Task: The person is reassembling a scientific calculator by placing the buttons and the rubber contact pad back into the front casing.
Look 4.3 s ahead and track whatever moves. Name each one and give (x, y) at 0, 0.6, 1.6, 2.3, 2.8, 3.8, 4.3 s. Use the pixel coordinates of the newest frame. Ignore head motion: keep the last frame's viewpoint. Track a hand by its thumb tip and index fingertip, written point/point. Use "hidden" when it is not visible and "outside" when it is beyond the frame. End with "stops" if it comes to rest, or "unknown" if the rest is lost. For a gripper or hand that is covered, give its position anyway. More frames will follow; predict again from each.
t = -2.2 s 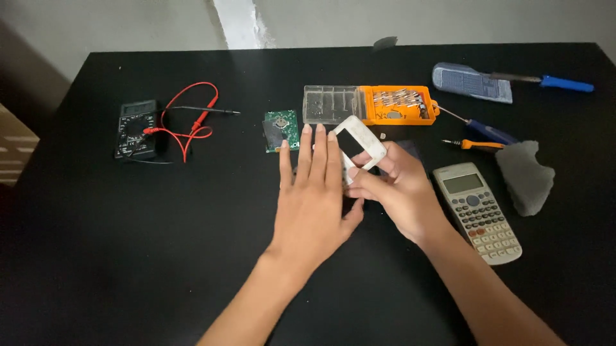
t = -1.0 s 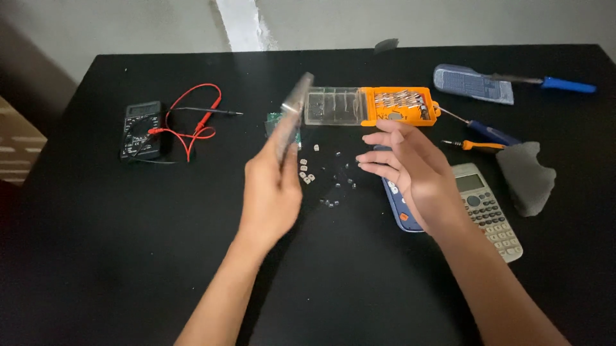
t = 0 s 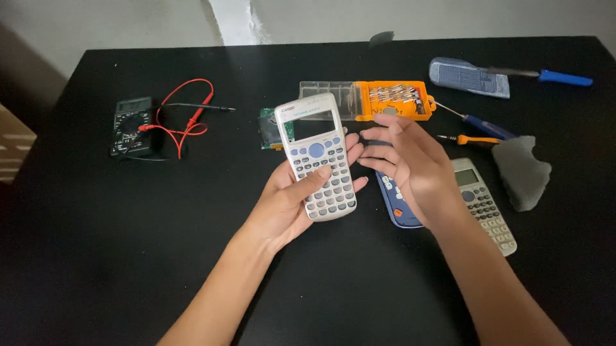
white calculator front casing: (317, 158) (325, 165) (320, 161) (319, 160) (294, 143) (216, 115) (234, 116)
left hand: (328, 173)/(339, 133) (336, 181)/(352, 143) (333, 174)/(343, 148) (335, 171)/(344, 148) (310, 162)/(318, 122) (231, 125)/(232, 93) (248, 127)/(253, 99)
right hand: (394, 129)/(375, 118) (395, 130)/(375, 120) (336, 166)/(336, 153) (327, 166)/(331, 153) (357, 145)/(349, 126) (377, 174)/(364, 175) (392, 172)/(374, 170)

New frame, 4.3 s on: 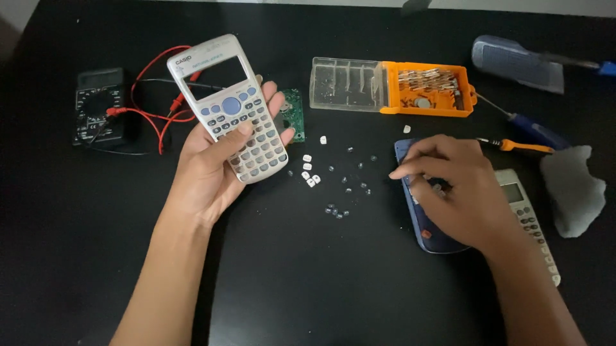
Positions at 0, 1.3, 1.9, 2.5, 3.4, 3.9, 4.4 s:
white calculator front casing: (231, 110) (213, 108) (188, 102) (198, 104) (207, 107) stops
left hand: (250, 129)/(256, 85) (235, 125)/(229, 77) (210, 116)/(208, 72) (222, 121)/(216, 73) (227, 125)/(222, 74) stops
right hand: (420, 181)/(398, 176) (449, 166)/(423, 157) (428, 168)/(417, 153) (425, 170)/(415, 157) (357, 219)/(350, 200) (350, 222)/(349, 206) (359, 228)/(358, 214)

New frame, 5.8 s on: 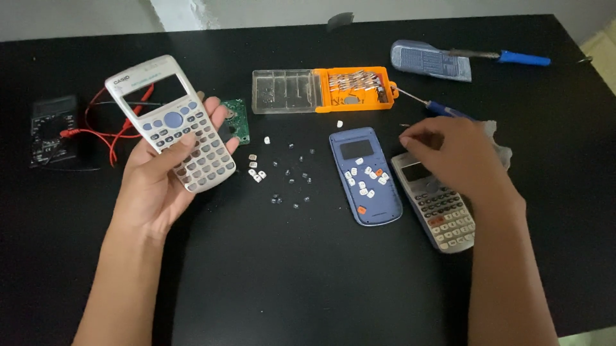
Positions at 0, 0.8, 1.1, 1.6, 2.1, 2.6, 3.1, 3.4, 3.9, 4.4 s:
white calculator front casing: (174, 125) (221, 145) (237, 149) (246, 151) (215, 138) (224, 141) (237, 141) stops
left hand: (193, 140)/(197, 99) (223, 166)/(253, 121) (240, 171)/(269, 128) (248, 174)/(277, 126) (221, 159)/(249, 112) (233, 159)/(255, 119) (246, 159)/(267, 121) (245, 159)/(266, 120) (253, 160)/(264, 118) (256, 159)/(260, 115)
right hand: (410, 144)/(405, 139) (352, 161)/(349, 150) (319, 178)/(313, 165) (324, 172)/(324, 158) (334, 162)/(331, 147) (301, 181)/(294, 176) (291, 191)/(282, 172) (272, 200)/(267, 187) (276, 189)/(276, 190) (276, 187)/(282, 183)

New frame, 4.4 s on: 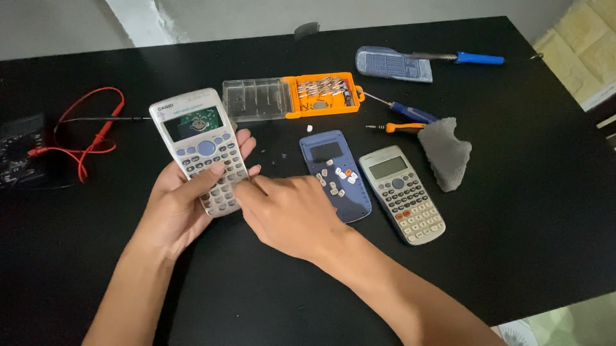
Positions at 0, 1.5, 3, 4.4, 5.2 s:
white calculator front casing: (204, 152) (128, 127) (238, 170) (245, 154) (254, 155)
translucent rubber contact pad: hidden hidden (224, 190) (230, 176) (235, 163)
left hand: (221, 167)/(225, 125) (160, 146)/(166, 113) (206, 150)/(242, 140) (213, 153)/(220, 119) (223, 154)/(231, 122)
right hand: (244, 193)/(250, 189) (296, 143)/(298, 147) (296, 149)/(293, 123) (246, 201)/(242, 201) (271, 156)/(264, 157)

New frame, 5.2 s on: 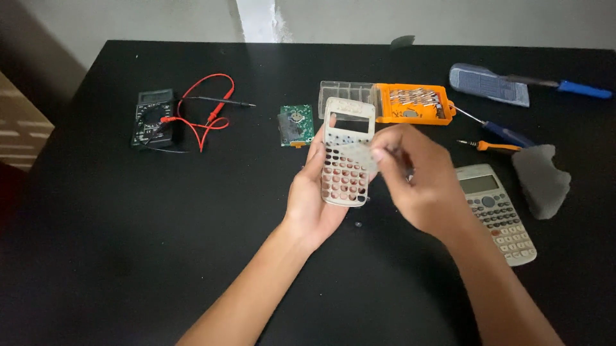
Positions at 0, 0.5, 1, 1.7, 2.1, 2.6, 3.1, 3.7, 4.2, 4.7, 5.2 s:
white calculator front casing: (347, 152) (353, 155) (323, 139) (283, 125) (273, 122) (287, 126) (304, 131) (319, 141) (326, 142) (321, 140) (352, 158)
translucent rubber contact pad: (354, 154) (392, 125) (466, 106) (473, 142) stops
small dark calculator button: hidden hidden (368, 199) (368, 199) (368, 199) (369, 199) (370, 200) (369, 204) (381, 210) (375, 204) (390, 172)
left hand: (321, 146)/(331, 119) (327, 147)/(339, 116) (296, 130)/(314, 106) (259, 118)/(265, 95) (248, 115)/(257, 94) (262, 121)/(274, 98) (283, 123)/(294, 104) (297, 132)/(308, 119) (323, 156)/(313, 124) (319, 156)/(308, 126) (348, 178)/(340, 140)
right hand: (376, 154)/(372, 153) (431, 118)/(420, 119) (492, 100)/(491, 102) (497, 136)/(498, 126) (442, 147)/(441, 131) (357, 207)/(355, 206) (380, 205)/(372, 194) (373, 209)/(371, 205) (389, 214)/(380, 216) (384, 210)/(373, 211) (400, 172)/(395, 150)

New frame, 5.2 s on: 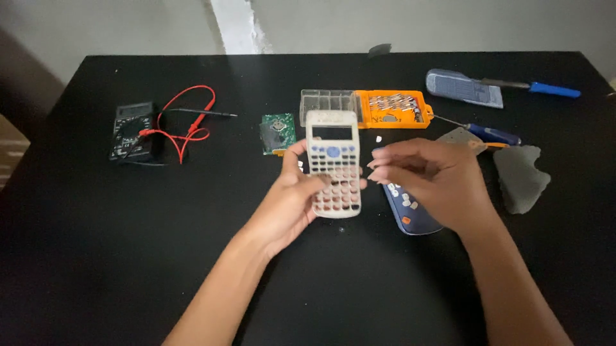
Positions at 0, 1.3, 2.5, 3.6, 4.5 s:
white calculator front casing: (334, 163) (362, 178) (311, 161) (277, 151) (230, 134)
small dark calculator button: (371, 175) (351, 175) hidden hidden hidden
left hand: (330, 183)/(322, 146) (352, 195)/(346, 153) (297, 159)/(297, 141) (267, 152)/(266, 132) (220, 139)/(215, 124)
right hand: (381, 175)/(375, 153) (365, 171)/(356, 176) (324, 195)/(319, 189) (294, 231)/(288, 230) (345, 186)/(341, 179)

